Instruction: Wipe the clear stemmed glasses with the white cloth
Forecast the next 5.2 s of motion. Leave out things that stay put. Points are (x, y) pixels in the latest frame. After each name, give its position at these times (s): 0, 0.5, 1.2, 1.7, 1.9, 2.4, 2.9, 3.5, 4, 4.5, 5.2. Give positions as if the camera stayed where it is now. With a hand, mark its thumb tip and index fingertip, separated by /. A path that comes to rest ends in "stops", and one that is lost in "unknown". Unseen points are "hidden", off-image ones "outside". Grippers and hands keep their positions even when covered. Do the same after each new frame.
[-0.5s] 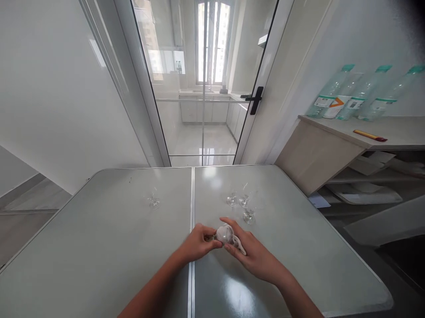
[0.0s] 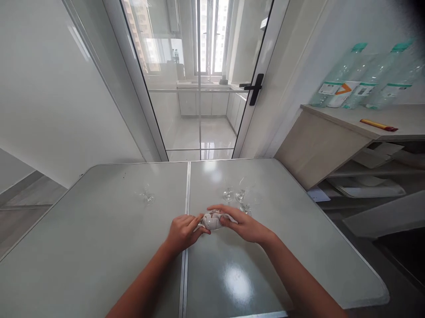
white cloth: (215, 220) (217, 234) (222, 209) (210, 212) (210, 216) (221, 206) (216, 214) (213, 195) (214, 206) (225, 211) (220, 209)
clear stemmed glass: (210, 221) (212, 235) (214, 224) (205, 217) (206, 221) (208, 212) (212, 229) (203, 216) (207, 218) (216, 222) (211, 218)
left hand: (208, 227)/(206, 217) (207, 230)/(194, 242) (211, 233)/(208, 222) (208, 219)/(202, 222) (208, 222)/(204, 227) (204, 218)/(202, 215) (206, 222)/(208, 241) (199, 206)/(202, 215) (206, 222)/(205, 222) (213, 230)/(208, 225) (209, 220)/(204, 214)
right hand: (219, 218)/(207, 211) (223, 230)/(211, 227) (227, 209)/(222, 207) (218, 222)/(209, 218) (216, 221)/(207, 216) (224, 205)/(226, 208) (227, 211)/(217, 211) (214, 217)/(208, 199) (214, 225)/(206, 217) (226, 207)/(218, 213) (226, 201)/(220, 204)

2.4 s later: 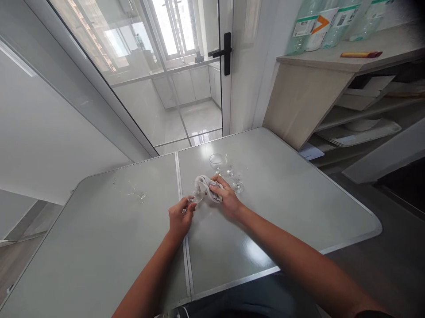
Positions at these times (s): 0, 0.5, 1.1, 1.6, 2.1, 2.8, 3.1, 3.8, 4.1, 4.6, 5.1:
white cloth: (207, 187) (202, 196) (196, 179) (199, 189) (209, 191) (206, 191) (203, 192) (202, 196) (201, 198) (204, 209) (198, 203)
clear stemmed glass: (198, 196) (203, 211) (194, 201) (199, 202) (208, 204) (202, 201) (201, 203) (201, 209) (197, 207) (187, 196) (184, 194)
left hand: (194, 203)/(194, 201) (194, 207)/(203, 223) (186, 193)/(193, 201) (199, 206)/(198, 207) (206, 212)/(201, 208) (198, 204)/(195, 199) (197, 204)/(193, 198) (201, 207)/(191, 188) (197, 208)/(186, 195) (188, 205)/(184, 192) (184, 199)/(182, 186)
right hand: (209, 186)/(213, 188) (211, 190)/(203, 193) (201, 200)/(192, 184) (203, 207)/(192, 201) (209, 187)/(203, 195) (210, 181)/(206, 186) (210, 185)/(200, 188) (207, 187)/(199, 191) (203, 192)/(198, 198) (201, 210)/(197, 212) (199, 204)/(200, 207)

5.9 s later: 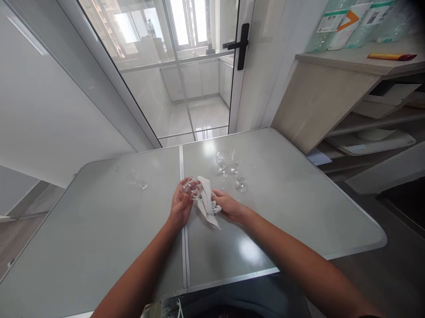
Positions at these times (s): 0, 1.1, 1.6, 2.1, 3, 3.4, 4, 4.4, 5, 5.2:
white cloth: (207, 201) (206, 198) (206, 196) (208, 196) (208, 189) (204, 194) (204, 199) (207, 198) (210, 191) (208, 217)
clear stemmed glass: (192, 189) (191, 189) (191, 188) (192, 189) (184, 189) (185, 192) (186, 192) (187, 193) (183, 187) (180, 188)
left hand: (187, 193)/(190, 179) (189, 193)/(188, 180) (191, 194)/(188, 179) (191, 195)/(189, 180) (178, 197)/(174, 177) (192, 203)/(182, 182) (188, 207)/(183, 183) (189, 206)/(183, 182) (180, 197)/(177, 177) (181, 193)/(174, 177)
right hand: (201, 196)/(201, 204) (203, 198)/(206, 200) (205, 196)/(206, 201) (203, 195)/(207, 202) (210, 182)/(206, 188) (204, 193)/(204, 192) (203, 194)/(203, 196) (207, 192)/(209, 195) (216, 194)/(223, 201) (210, 215)/(197, 208)

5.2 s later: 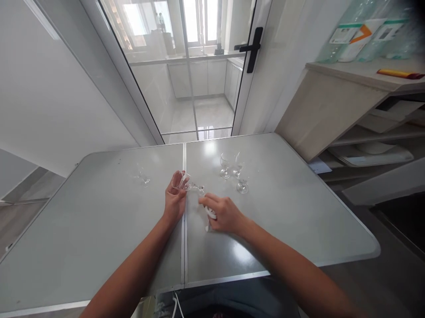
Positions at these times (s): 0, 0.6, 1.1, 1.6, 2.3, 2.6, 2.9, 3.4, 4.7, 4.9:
white cloth: (210, 214) (236, 212) (248, 215) (230, 221) (212, 215) (210, 217) (200, 202) (208, 192) (204, 200) (205, 206)
clear stemmed glass: (185, 184) (197, 188) (222, 184) (230, 178) stops
clear stemmed glass: (142, 176) (142, 176) (142, 176) (142, 176) (142, 176) (139, 179) (150, 174) (191, 198) (196, 200) (196, 205)
left hand: (185, 189)/(178, 172) (200, 198)/(195, 176) (192, 186)/(191, 177) (162, 200)/(164, 193) (149, 173)/(125, 170) (145, 173)/(129, 169) (159, 175)/(145, 164) (192, 203)/(196, 185) (198, 206)/(199, 191) (198, 204)/(199, 207)
right hand: (211, 212)/(199, 205) (212, 217)/(198, 197) (224, 211)/(218, 187) (228, 207)/(223, 185) (210, 200)/(202, 194) (205, 198)/(199, 195) (207, 194)/(202, 189) (210, 199)/(207, 191) (203, 203)/(198, 190) (205, 213)/(197, 197)

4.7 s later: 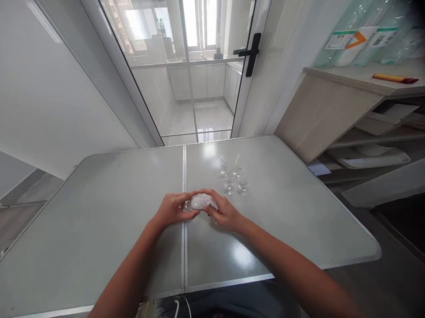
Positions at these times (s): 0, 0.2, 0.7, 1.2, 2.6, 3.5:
white cloth: (204, 203) (204, 210) (206, 199) (207, 206) (204, 202) (203, 194)
clear stemmed glass: (195, 203) (195, 209) (197, 200) (198, 205) (202, 205) (200, 195)
left hand: (197, 209)/(199, 194) (198, 208)/(199, 211) (199, 208)/(197, 194) (204, 213)/(205, 200) (204, 214)/(192, 204) (199, 193)/(195, 199)
right hand: (203, 207)/(198, 193) (204, 217)/(196, 200) (207, 200)/(201, 188) (207, 211)/(197, 199) (208, 201)/(200, 201) (210, 201)/(204, 179)

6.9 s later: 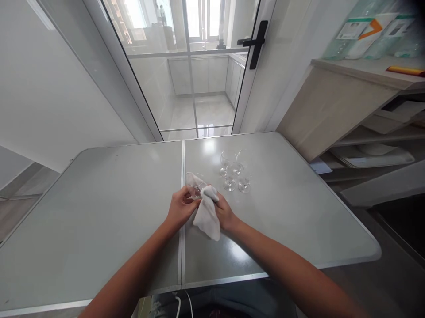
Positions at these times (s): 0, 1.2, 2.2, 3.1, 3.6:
white cloth: (207, 210) (203, 220) (198, 217) (198, 213) (200, 198)
clear stemmed glass: (195, 193) (189, 191) (188, 195) (181, 193) (175, 183)
left hand: (203, 199)/(196, 198) (185, 195)/(193, 181) (190, 206)/(191, 185) (175, 207)/(187, 183) (170, 186)/(179, 174)
right hand: (204, 197)/(200, 197) (198, 211)/(201, 213) (200, 215)/(200, 215) (202, 202)/(195, 203) (204, 206)/(202, 197)

